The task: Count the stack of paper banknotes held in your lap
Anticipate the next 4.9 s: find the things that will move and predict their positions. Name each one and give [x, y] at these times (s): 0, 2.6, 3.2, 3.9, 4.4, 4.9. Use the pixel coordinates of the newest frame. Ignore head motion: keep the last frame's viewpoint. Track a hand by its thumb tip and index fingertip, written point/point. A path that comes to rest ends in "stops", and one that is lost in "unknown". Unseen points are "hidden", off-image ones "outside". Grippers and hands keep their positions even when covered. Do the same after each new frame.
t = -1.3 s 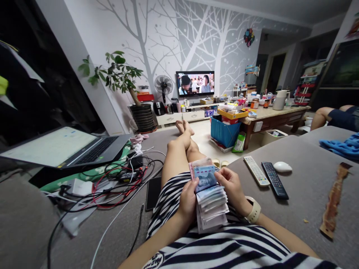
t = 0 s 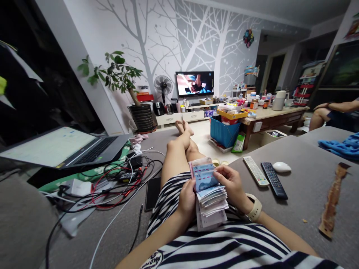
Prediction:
stack of paper banknotes: [209, 194] [208, 193] [209, 194] [211, 192] [209, 189] [206, 187]
left hand: [201, 174]/[202, 184] [197, 174]/[197, 181] [202, 178]/[204, 179] [203, 175]/[203, 180] [203, 176]/[204, 175] unknown
right hand: [213, 173]/[214, 176] [210, 166]/[217, 172] [211, 174]/[220, 181] [213, 170]/[218, 178] [210, 168]/[214, 171] [211, 169]/[214, 173]

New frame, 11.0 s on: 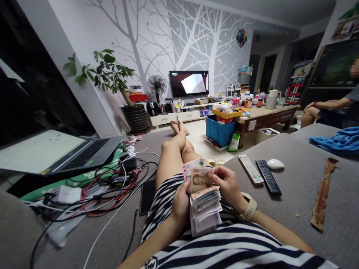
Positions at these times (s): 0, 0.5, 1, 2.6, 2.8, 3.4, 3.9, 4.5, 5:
left hand: [191, 177]/[195, 182] [191, 179]/[195, 184] [190, 177]/[194, 183] [193, 181]/[194, 192] [197, 184]/[194, 193] unknown

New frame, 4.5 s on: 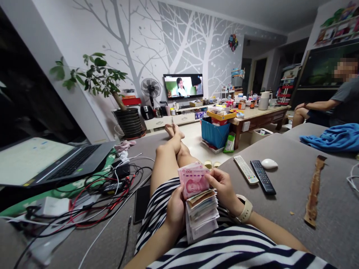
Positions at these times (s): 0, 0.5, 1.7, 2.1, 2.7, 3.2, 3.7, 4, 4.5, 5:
left hand: [183, 178]/[192, 182] [186, 184]/[194, 188] [189, 183]/[192, 185] [191, 184]/[194, 183] [186, 183]/[188, 189] [188, 182]/[190, 191] [187, 181]/[191, 185] [191, 182]/[196, 181] [185, 182]/[190, 187] [187, 187]/[188, 189]

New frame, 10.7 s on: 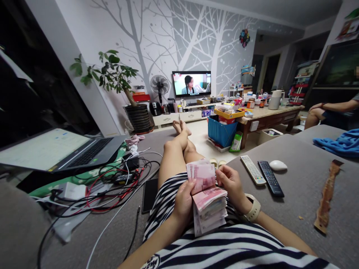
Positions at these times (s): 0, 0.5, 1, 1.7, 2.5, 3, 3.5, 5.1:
left hand: [198, 178]/[202, 178] [193, 173]/[198, 179] [194, 178]/[197, 181] [194, 177]/[198, 181] [196, 180]/[197, 186] [196, 178]/[199, 180] [192, 175]/[196, 182] [196, 177]/[199, 179]

